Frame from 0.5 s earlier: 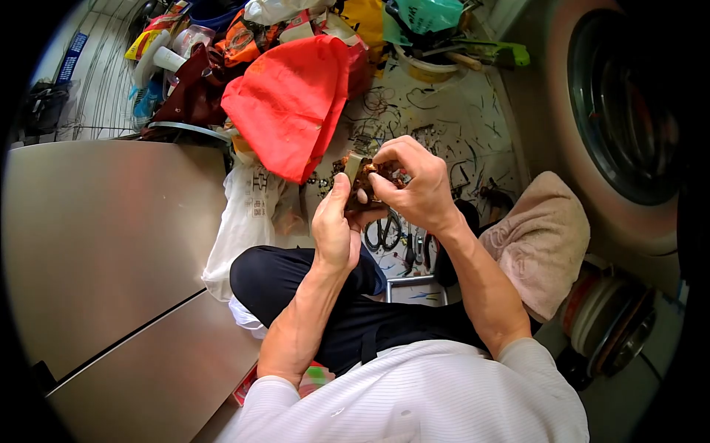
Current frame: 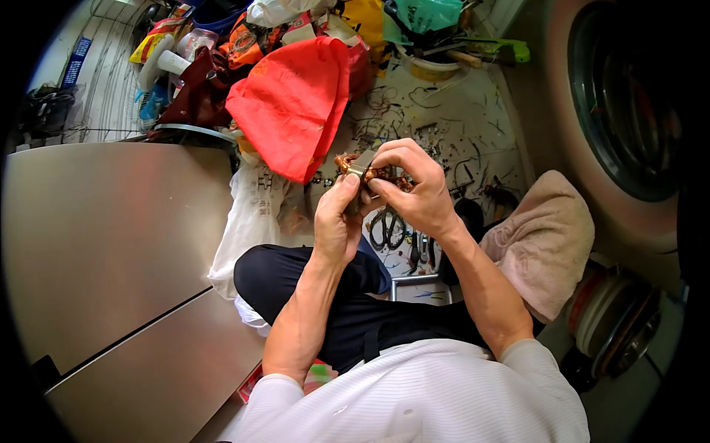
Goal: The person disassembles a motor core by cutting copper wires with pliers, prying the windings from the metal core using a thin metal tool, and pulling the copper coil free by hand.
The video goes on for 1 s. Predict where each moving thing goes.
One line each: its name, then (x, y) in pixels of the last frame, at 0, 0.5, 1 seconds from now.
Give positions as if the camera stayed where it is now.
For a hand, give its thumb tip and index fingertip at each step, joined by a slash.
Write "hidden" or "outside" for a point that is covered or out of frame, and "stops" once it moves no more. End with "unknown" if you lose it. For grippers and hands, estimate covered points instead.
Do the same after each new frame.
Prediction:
motor core with copper windings: (361, 181) (362, 179) (337, 171)
left hand: (347, 177)/(366, 176) (338, 162)/(361, 157) (301, 160)/(340, 162)
right hand: (378, 182)/(381, 166) (397, 155)/(392, 154) (430, 235)/(441, 234)

